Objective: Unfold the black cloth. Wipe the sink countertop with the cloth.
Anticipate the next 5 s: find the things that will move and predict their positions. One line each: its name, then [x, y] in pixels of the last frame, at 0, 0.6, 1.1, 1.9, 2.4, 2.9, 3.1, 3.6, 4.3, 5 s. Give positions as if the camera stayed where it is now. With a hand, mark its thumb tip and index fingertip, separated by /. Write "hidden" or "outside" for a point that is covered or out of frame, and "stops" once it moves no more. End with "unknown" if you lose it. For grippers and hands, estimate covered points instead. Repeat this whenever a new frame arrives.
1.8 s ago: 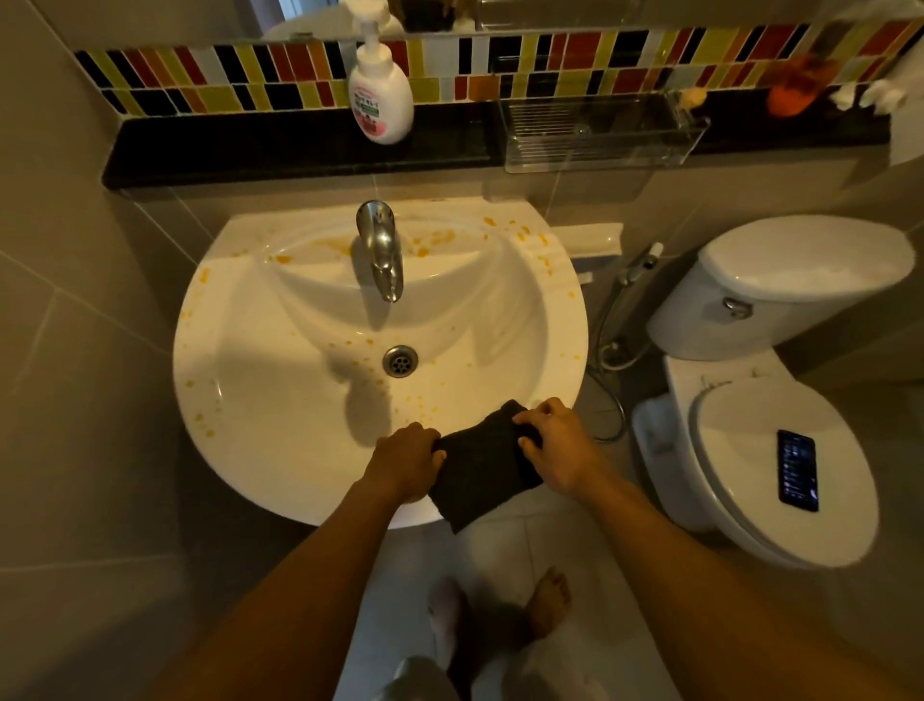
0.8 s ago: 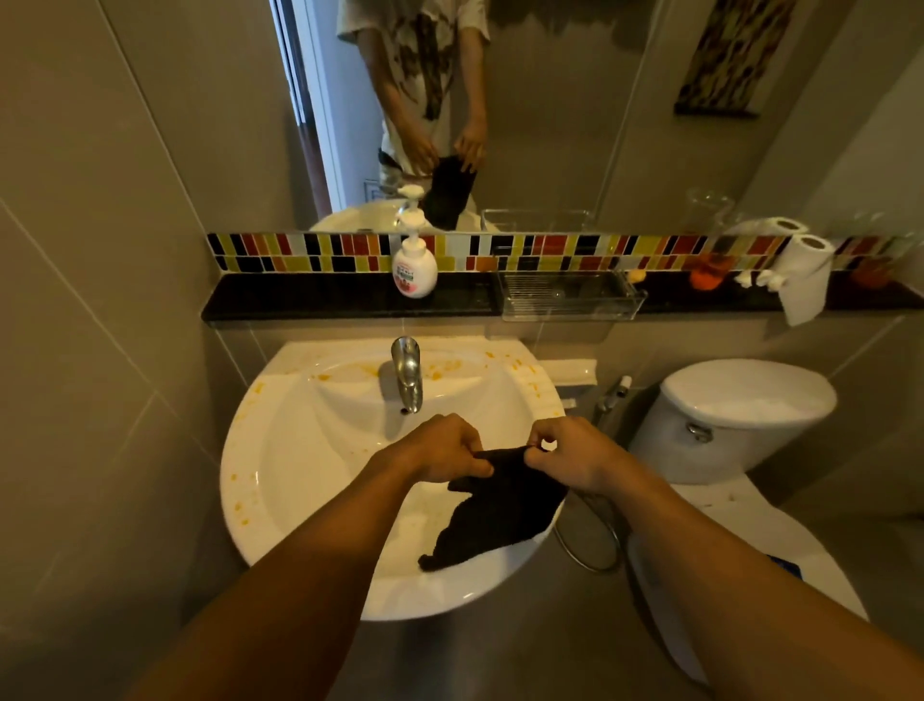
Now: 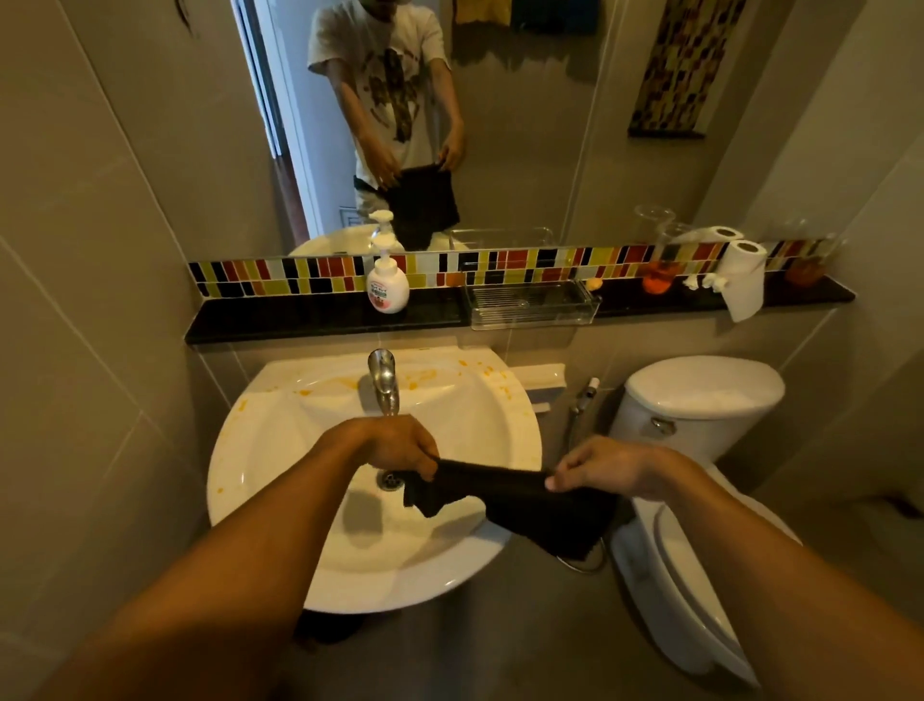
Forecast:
black cloth: [517, 500] [509, 546] [502, 529] [462, 535] [494, 495] [507, 443] [503, 421] [501, 416] [512, 464] [475, 375]
left hand: [431, 474]/[437, 476] [465, 496]/[472, 490] [474, 473]/[479, 475] [412, 378]/[395, 352] [403, 366]/[390, 350] stops
right hand: [547, 483]/[548, 487] [594, 555]/[596, 555] [582, 512]/[586, 506] [489, 496]/[531, 478] [507, 438]/[528, 415] [489, 389]/[493, 365] [474, 378]/[470, 354] [472, 379]/[463, 356] [505, 424]/[507, 398] [412, 381]/[399, 368]

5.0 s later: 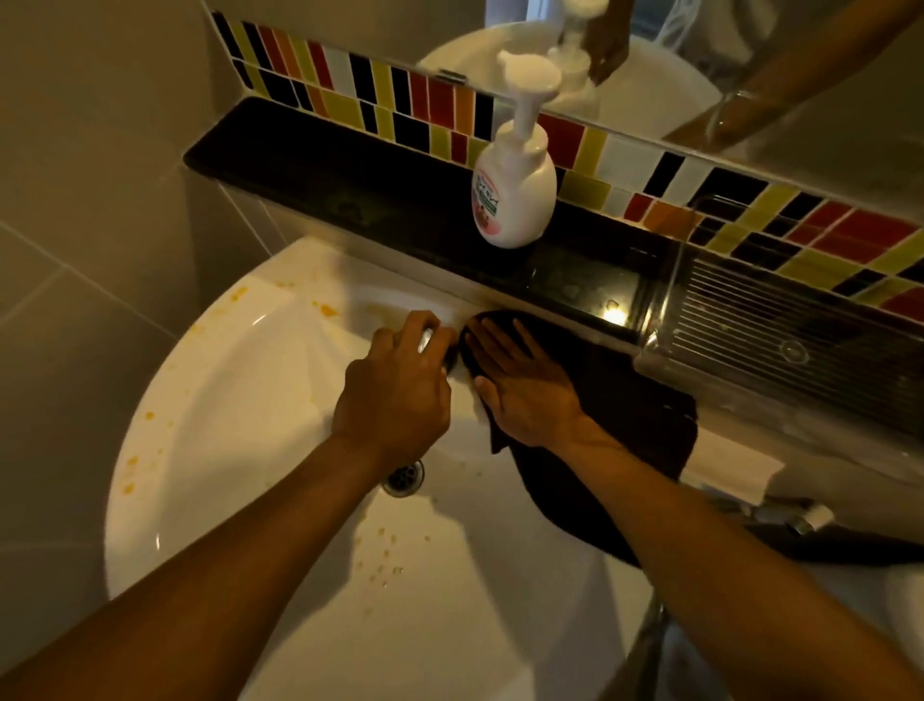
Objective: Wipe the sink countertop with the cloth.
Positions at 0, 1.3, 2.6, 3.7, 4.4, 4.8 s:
black cloth: [592, 422] [557, 442] [538, 413] [574, 461] [507, 400] [551, 402]
right hand: [480, 377]/[475, 337] [557, 409]/[552, 360] [518, 392]/[516, 342] [555, 419]/[550, 371] [464, 350]/[450, 310] [474, 400]/[480, 356]

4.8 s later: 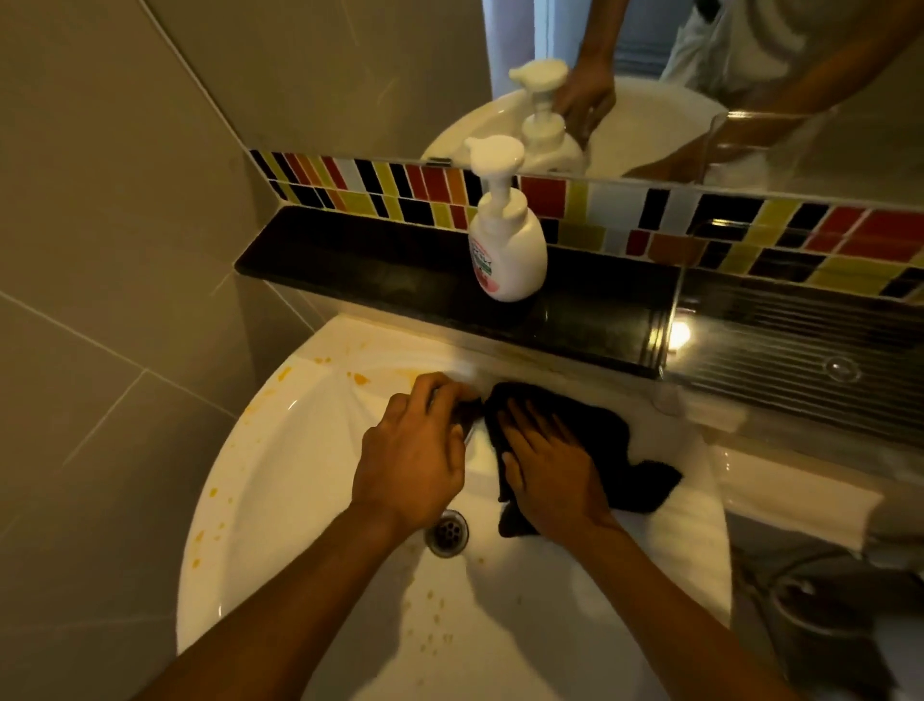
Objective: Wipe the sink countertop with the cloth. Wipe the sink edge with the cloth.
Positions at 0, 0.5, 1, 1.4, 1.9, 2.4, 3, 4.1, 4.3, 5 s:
black cloth: [585, 451] [553, 474] [531, 481] [570, 503] [632, 630] [653, 673] outside outside [142, 657] [198, 591]
left hand: [463, 425]/[466, 387] [463, 429]/[458, 390] [460, 427]/[458, 389] [463, 434]/[458, 390] [596, 676]/[599, 593] [627, 685]/[622, 651] [427, 645]/[424, 616] outside outside/[14, 645] [119, 626]/[122, 603]
right hand: [504, 456]/[506, 409] [481, 534]/[450, 485] [444, 487]/[427, 454] [570, 492]/[566, 457] [674, 663]/[678, 620] outside/[749, 659] [675, 558]/[667, 570] [182, 585]/[194, 566] [253, 573]/[257, 566] [148, 599]/[171, 541]

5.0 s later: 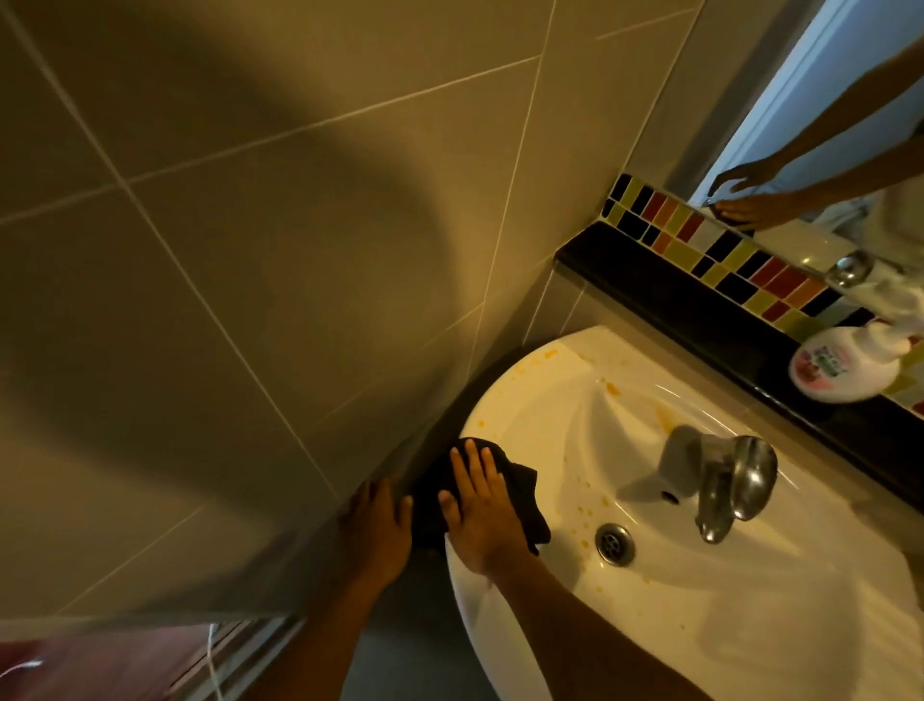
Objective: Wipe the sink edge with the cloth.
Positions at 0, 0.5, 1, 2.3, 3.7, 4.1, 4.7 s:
black cloth: [484, 499] [521, 395] [585, 368] [627, 422] [628, 385] [624, 401] [670, 500]
left hand: [401, 495]/[388, 476] [494, 421]/[463, 393] [529, 405]/[492, 376] [534, 406]/[493, 376] [537, 410]/[493, 382] [541, 404]/[499, 374] [546, 407]/[504, 380]
right hand: [445, 486]/[457, 447] [503, 380]/[516, 354] [551, 348]/[570, 328] [622, 425]/[666, 417] [598, 328]/[636, 337] [595, 395]/[623, 367] [694, 539]/[697, 527]

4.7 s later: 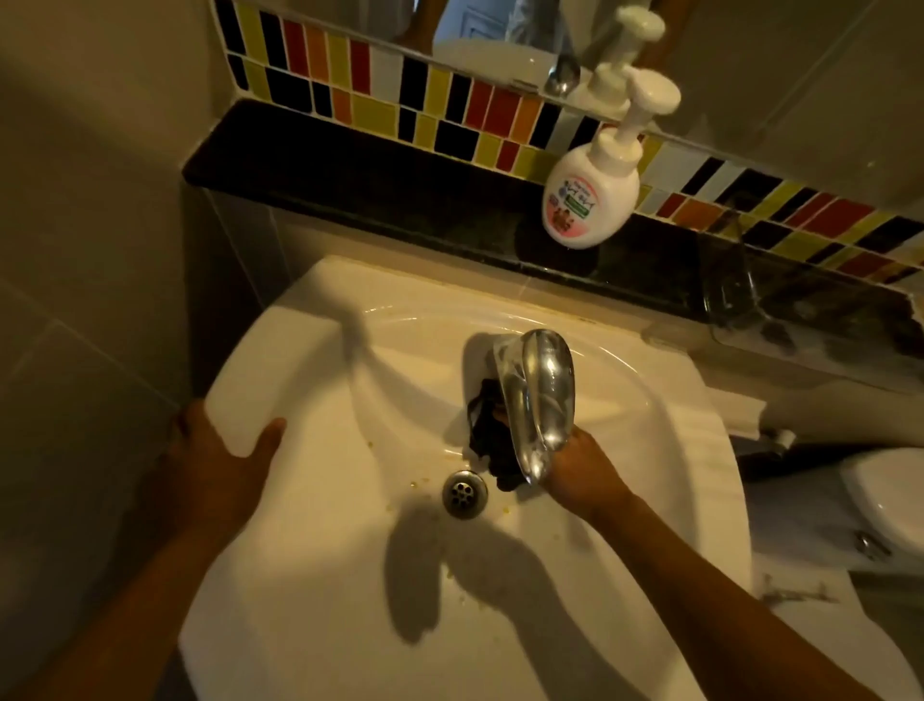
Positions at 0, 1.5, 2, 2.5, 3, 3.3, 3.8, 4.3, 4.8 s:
black cloth: [495, 434] [405, 324] [383, 341] [335, 298] [382, 344] [448, 435] [571, 479] [310, 645] outside
left hand: [288, 425]/[212, 413] [287, 419]/[205, 405] [283, 422]/[202, 410] [281, 424]/[199, 409] [278, 424]/[198, 408] [278, 424]/[203, 410] [225, 410]/[197, 401] outside/[196, 665] outside
right hand: [532, 463]/[530, 447] [403, 282]/[397, 298] [367, 330]/[362, 327] [267, 303]/[273, 286] [394, 356]/[390, 333] [468, 440]/[468, 425] [586, 479]/[581, 458] [327, 652]/[311, 631] outside

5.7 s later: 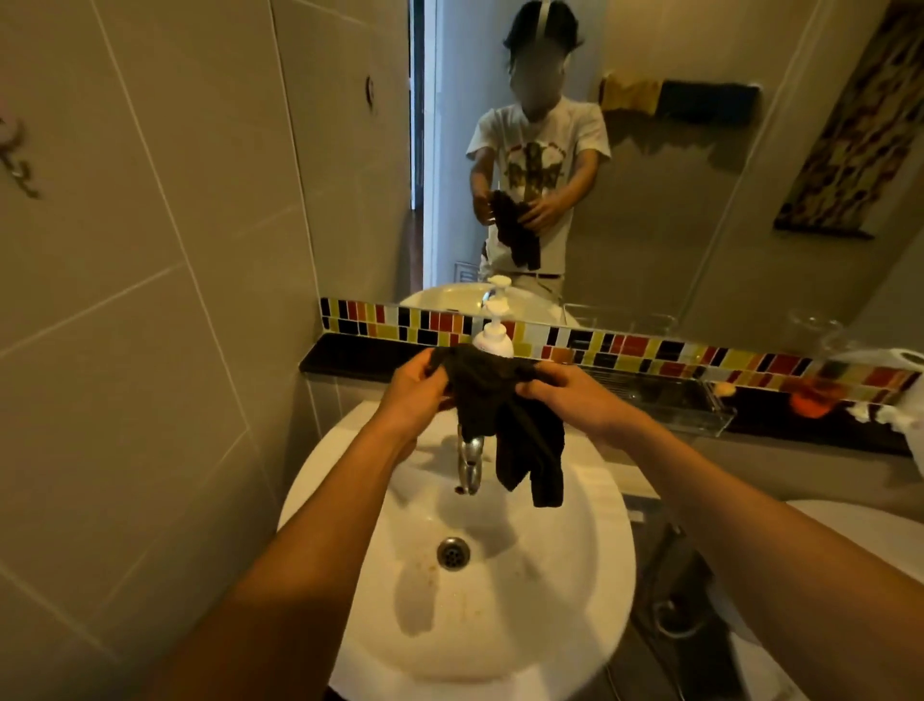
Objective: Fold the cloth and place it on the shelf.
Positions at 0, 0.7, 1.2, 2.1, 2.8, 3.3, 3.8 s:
black cloth: [505, 412] [433, 404] [414, 342] [389, 288] [440, 292] [364, 286] [418, 264]
left hand: [457, 358]/[467, 351] [459, 259]/[473, 258] [418, 227]/[427, 262] [283, 185]/[277, 204] [397, 149]/[400, 145] [344, 118]/[359, 110] [360, 231]/[377, 213]
right hand: [519, 385]/[508, 380] [474, 237]/[450, 232] [444, 203]/[452, 215] [484, 154]/[488, 175] [408, 131]/[394, 146] [375, 131]/[367, 117] [414, 82]/[397, 95]

